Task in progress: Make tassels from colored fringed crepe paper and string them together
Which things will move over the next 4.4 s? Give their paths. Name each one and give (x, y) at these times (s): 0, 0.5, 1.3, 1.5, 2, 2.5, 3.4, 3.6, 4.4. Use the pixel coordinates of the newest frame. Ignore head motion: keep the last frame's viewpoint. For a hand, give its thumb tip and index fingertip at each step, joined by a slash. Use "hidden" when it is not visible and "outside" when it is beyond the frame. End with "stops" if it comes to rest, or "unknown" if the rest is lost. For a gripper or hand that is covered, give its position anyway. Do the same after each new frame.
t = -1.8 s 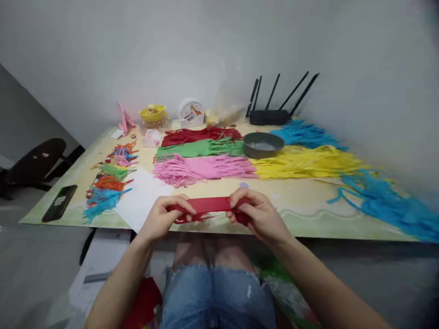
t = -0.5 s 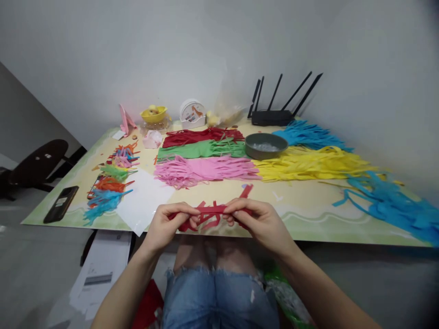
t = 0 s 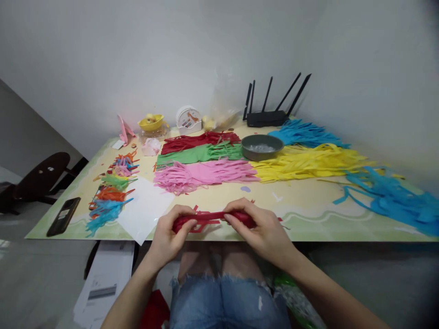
red fringed crepe paper tassel: (210, 217) (211, 214) (211, 217) (210, 217) (209, 221) (214, 208) (221, 192) (218, 177) (209, 177)
left hand: (194, 220)/(196, 219) (190, 217)/(199, 213) (197, 217)/(198, 219) (197, 216)/(197, 216) (193, 223)/(201, 230) (210, 228)/(216, 231) (204, 183)/(208, 180) (206, 167)/(206, 164) (202, 165)/(199, 169)
right hand: (227, 215)/(222, 212) (226, 211)/(220, 210) (226, 215)/(225, 218) (226, 216)/(218, 214) (232, 223)/(219, 227) (229, 227)/(217, 234) (214, 178)/(206, 182) (206, 163)/(205, 164) (244, 134)/(248, 133)

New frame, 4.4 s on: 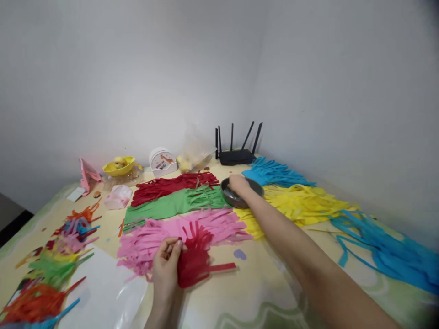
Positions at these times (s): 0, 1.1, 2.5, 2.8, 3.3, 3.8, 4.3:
red fringed crepe paper tassel: (194, 260) (195, 268) (197, 271) (198, 279) (193, 305) outside outside
left hand: (183, 240)/(180, 241) (188, 250)/(191, 250) (191, 253)/(189, 253) (198, 257)/(197, 252) (192, 279)/(195, 280) outside (127, 294)/(137, 280)
right hand: (224, 181)/(228, 178) (190, 243)/(191, 243) (194, 250)/(194, 249) (198, 249)/(197, 253) (193, 263)/(195, 264) (201, 316)/(199, 297) (201, 252)/(197, 249)

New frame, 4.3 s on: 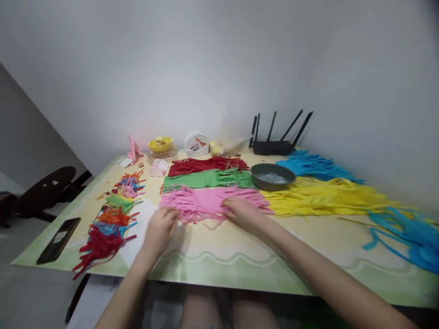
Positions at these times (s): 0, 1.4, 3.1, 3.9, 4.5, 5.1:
pink fringed crepe paper tassel: (211, 200) (216, 196) (148, 175) (205, 232) (216, 205) (207, 205)
left hand: (175, 217)/(180, 213) (214, 209)/(215, 204) (111, 160)/(115, 162) (196, 216)/(200, 212) (184, 205)/(190, 201) (191, 222)/(193, 203)
right hand: (226, 211)/(222, 209) (229, 206)/(226, 207) (208, 190)/(210, 186) (216, 218)/(209, 216) (253, 196)/(247, 187) (240, 211)/(236, 212)

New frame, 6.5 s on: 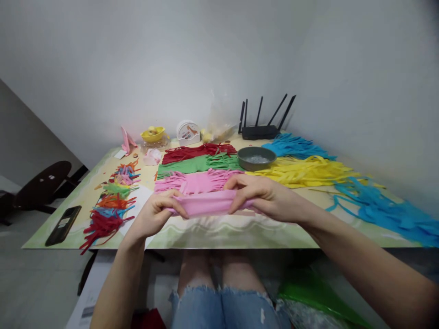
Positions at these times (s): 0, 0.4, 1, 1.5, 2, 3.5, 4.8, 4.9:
pink fringed crepe paper tassel: (208, 204) (208, 205) (208, 208) (209, 206) (210, 206) (212, 207) (212, 208) (220, 215)
left hand: (178, 210)/(187, 220) (192, 213)/(179, 216) (194, 209)/(188, 206) (186, 210)/(192, 214) (194, 210)/(190, 206) (198, 208)/(201, 210) (200, 211)/(208, 206) (200, 211)/(208, 204)
right hand: (245, 202)/(230, 215) (244, 203)/(227, 217) (221, 205)/(228, 209) (235, 204)/(227, 209) (229, 202)/(225, 198) (227, 205)/(224, 207) (214, 211)/(208, 212) (207, 209)/(210, 220)

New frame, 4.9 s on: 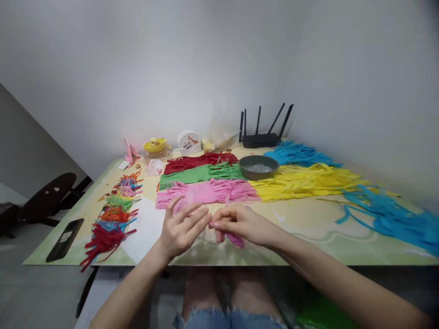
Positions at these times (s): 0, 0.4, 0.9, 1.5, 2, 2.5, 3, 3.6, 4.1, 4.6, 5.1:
pink fringed crepe paper tassel: (223, 230) (218, 215) (202, 189) (201, 192) (207, 192) (208, 193) (210, 194) (211, 195) stops
left hand: (202, 225)/(211, 218) (207, 204)/(214, 200) (189, 175)/(192, 176) (193, 181)/(193, 179) (205, 186)/(205, 187) (204, 189)/(206, 189) (206, 191)/(207, 191) (207, 190)/(207, 192) (211, 190)/(211, 192) stops
right hand: (209, 224)/(213, 235) (210, 203)/(206, 206) (234, 162)/(231, 163) (248, 161)/(250, 162) (210, 183)/(210, 182) (209, 184)/(210, 184) (209, 185)/(212, 188) (209, 185)/(211, 190) (209, 185)/(212, 190) (211, 186)/(211, 187) (211, 188)/(213, 191)

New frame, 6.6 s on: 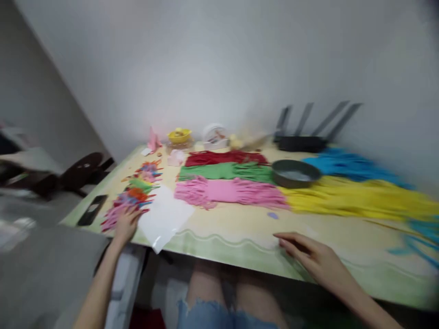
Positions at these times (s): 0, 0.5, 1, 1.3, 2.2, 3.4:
pink fringed crepe paper tassel: (118, 216) hidden hidden hidden hidden (143, 217)
yellow fringed crepe paper sheet: (350, 198) (350, 198) (350, 198) (371, 181) (388, 182) (223, 164)
left hand: (139, 218)/(145, 216) (225, 217)/(226, 216) (390, 205)/(390, 204) (368, 201)/(356, 202) (376, 187)/(370, 190) (211, 170)/(209, 172)
right hand: (285, 240)/(277, 237) (358, 199)/(348, 196) unknown

